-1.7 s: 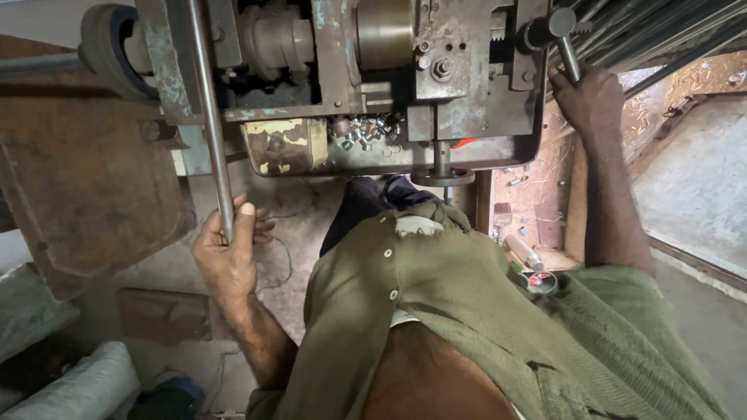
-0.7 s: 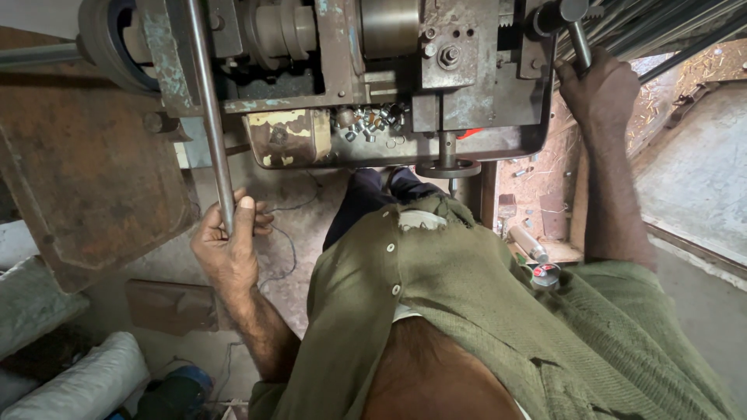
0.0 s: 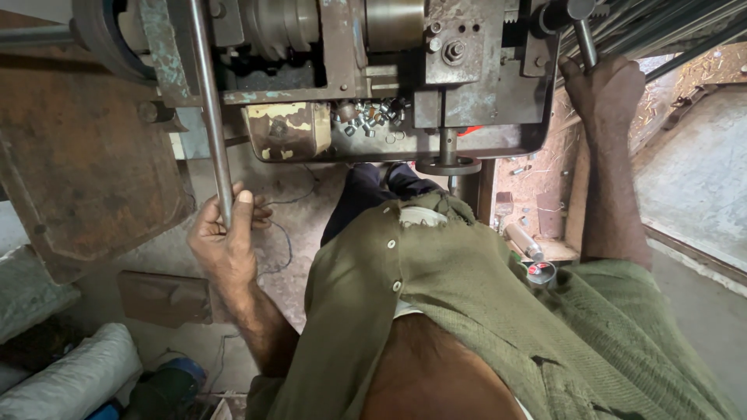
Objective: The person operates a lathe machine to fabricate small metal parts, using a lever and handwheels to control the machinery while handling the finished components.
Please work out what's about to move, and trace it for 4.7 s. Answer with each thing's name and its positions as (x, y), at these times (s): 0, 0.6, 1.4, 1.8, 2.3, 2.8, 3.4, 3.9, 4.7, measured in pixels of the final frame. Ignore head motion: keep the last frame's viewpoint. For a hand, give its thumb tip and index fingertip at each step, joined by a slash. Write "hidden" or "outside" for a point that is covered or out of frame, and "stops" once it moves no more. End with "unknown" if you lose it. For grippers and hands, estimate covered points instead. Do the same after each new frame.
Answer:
long steel lever with red cloth: (211, 102) (214, 103) (169, 110) (190, 110) (172, 123) (167, 120) (163, 123) stops
round metal handwheel: (449, 167) (449, 167) (449, 167) (467, 189) (466, 191) (468, 188) (465, 177) (462, 184) (461, 191)
left hand: (245, 195)/(241, 184) (248, 198)/(246, 189) (66, 259)/(93, 219) (81, 283)/(109, 259) (69, 301)/(79, 266) (83, 289)/(67, 269) (53, 288)/(84, 268) (57, 290)/(85, 269) (52, 279)/(80, 268)
right hand: (563, 63)/(595, 80) (565, 71)/(608, 77) (499, 192)/(515, 175) (446, 201)/(446, 186) (411, 200)/(416, 193) (473, 205)/(469, 196) (495, 197)/(473, 194) (506, 194)/(481, 206) (491, 193)/(473, 218)

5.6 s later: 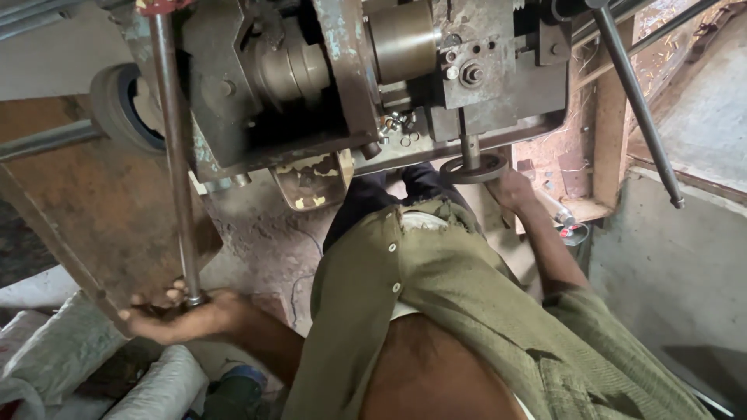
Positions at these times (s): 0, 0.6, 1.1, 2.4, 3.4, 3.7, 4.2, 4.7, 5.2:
left hand: (157, 321)/(123, 308) (107, 324)/(106, 292) (104, 321)/(126, 306) (153, 323)/(117, 309) (113, 322)/(112, 291) (106, 317)/(127, 301) (102, 317)/(131, 305) (108, 320)/(131, 300) (153, 306)/(115, 304)
right hand: (476, 177)/(483, 166) (489, 188)/(481, 178) (511, 167)/(482, 175) (498, 183)/(493, 191) (448, 185)/(448, 173) (510, 162)/(484, 165) (522, 161)/(495, 187) (473, 177)/(470, 195) (466, 199)/(461, 200)

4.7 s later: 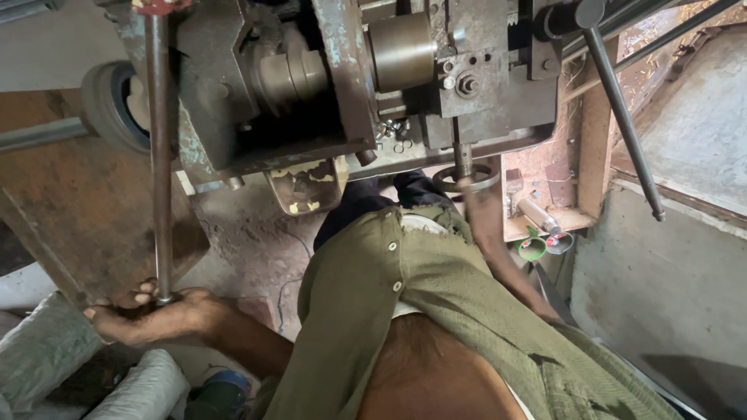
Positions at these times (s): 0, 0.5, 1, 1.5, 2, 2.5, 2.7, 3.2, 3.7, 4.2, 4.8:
left hand: (93, 322)/(118, 301) (141, 307)/(101, 305) (192, 297)/(94, 320) (99, 325)/(119, 297) (88, 321)/(116, 300) (103, 328)/(127, 303) (102, 323)/(117, 302) (162, 294)/(125, 317) (97, 321)/(93, 293) (88, 315)/(117, 300) (92, 318)/(113, 297)
right hand: (465, 185)/(462, 202) (458, 206)/(452, 207) (443, 190)/(430, 185) (468, 183)/(461, 199) (514, 171)/(487, 188) (440, 196)/(439, 190) (465, 180)/(464, 180) (464, 184)/(464, 173) (457, 183)/(452, 177) (509, 171)/(479, 185) (513, 165)/(486, 187)

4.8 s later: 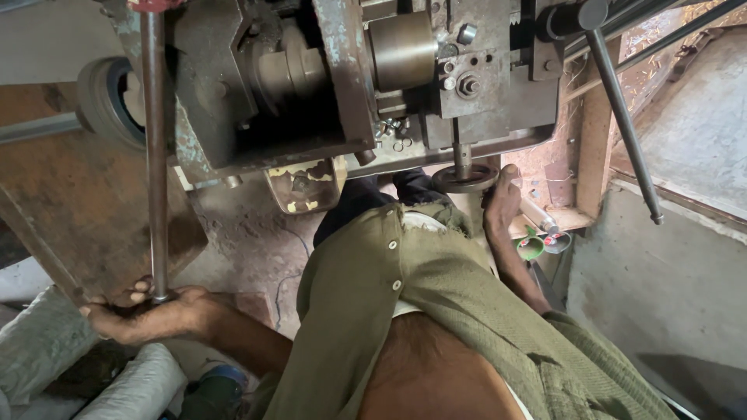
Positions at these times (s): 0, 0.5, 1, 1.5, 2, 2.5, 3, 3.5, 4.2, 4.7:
left hand: (88, 316)/(108, 295) (101, 324)/(89, 298) (182, 297)/(105, 313) (87, 317)/(82, 293) (93, 326)/(98, 295) (85, 320)/(105, 298) (101, 325)/(86, 296) (197, 298)/(106, 317) (86, 320)/(99, 297) (85, 318)/(101, 295)
right hand: (513, 164)/(485, 186) (482, 184)/(475, 181) (460, 183)/(462, 178) (445, 187)/(444, 177) (512, 167)/(484, 183) (499, 167)/(477, 180) (481, 187)/(474, 193) (446, 184)/(448, 180) (498, 173)/(473, 183) (516, 169)/(485, 189)

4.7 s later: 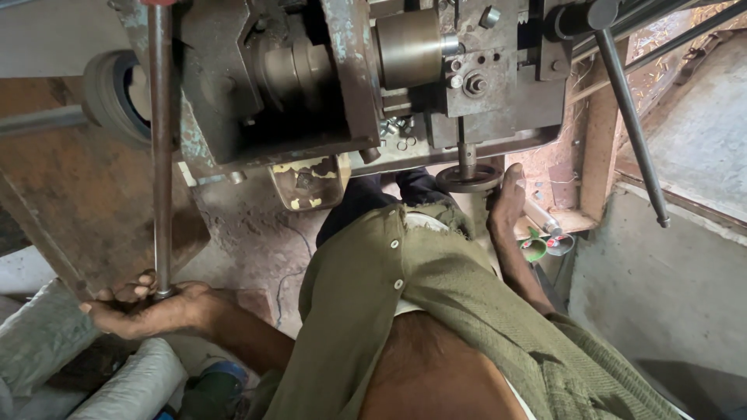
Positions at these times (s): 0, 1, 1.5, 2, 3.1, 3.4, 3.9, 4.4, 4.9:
left hand: (89, 312)/(105, 289) (142, 306)/(109, 316) (88, 315)/(107, 294) (89, 315)/(105, 292) (92, 315)/(106, 291) (119, 317)/(102, 300) (92, 320)/(98, 293) (88, 313)/(100, 288) (84, 314)/(109, 290)
right hand: (521, 170)/(489, 189) (454, 185)/(448, 179) (484, 190)/(476, 186) (508, 170)/(480, 171) (487, 187)/(484, 181) (446, 196)/(453, 171) (484, 196)/(475, 195) (509, 171)/(478, 181) (519, 166)/(491, 181)

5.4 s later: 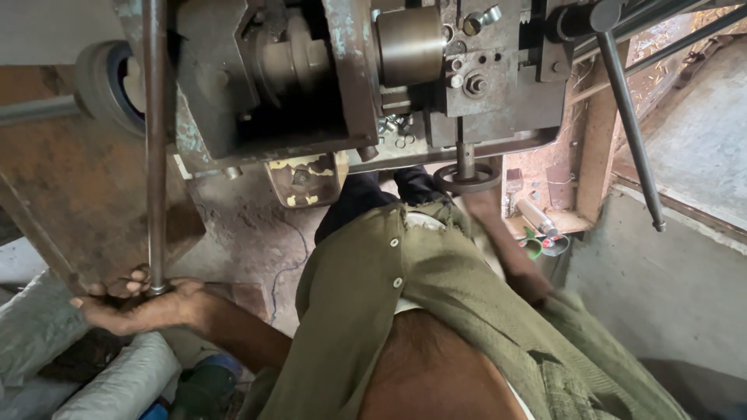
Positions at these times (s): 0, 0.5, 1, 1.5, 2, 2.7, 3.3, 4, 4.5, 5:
long steel lever with red cloth: (155, 140) (172, 141) (156, 143) stops
left hand: (79, 314)/(95, 282) (151, 283)/(110, 305) (84, 312)/(99, 286) (84, 315)/(103, 286) (83, 312)/(106, 289) (107, 315)/(89, 292) (168, 295)/(85, 299) (137, 311)/(89, 301) (108, 323)/(84, 293) (128, 314)/(93, 299)
right hand: (449, 174)/(452, 171) (451, 185)/(450, 178) (472, 177)/(470, 166) (515, 173)/(483, 180) (518, 166)/(488, 190) (449, 199)/(450, 194) (484, 192)/(473, 190) (520, 166)/(483, 180) (510, 171)/(485, 186) (487, 200)/(481, 206)

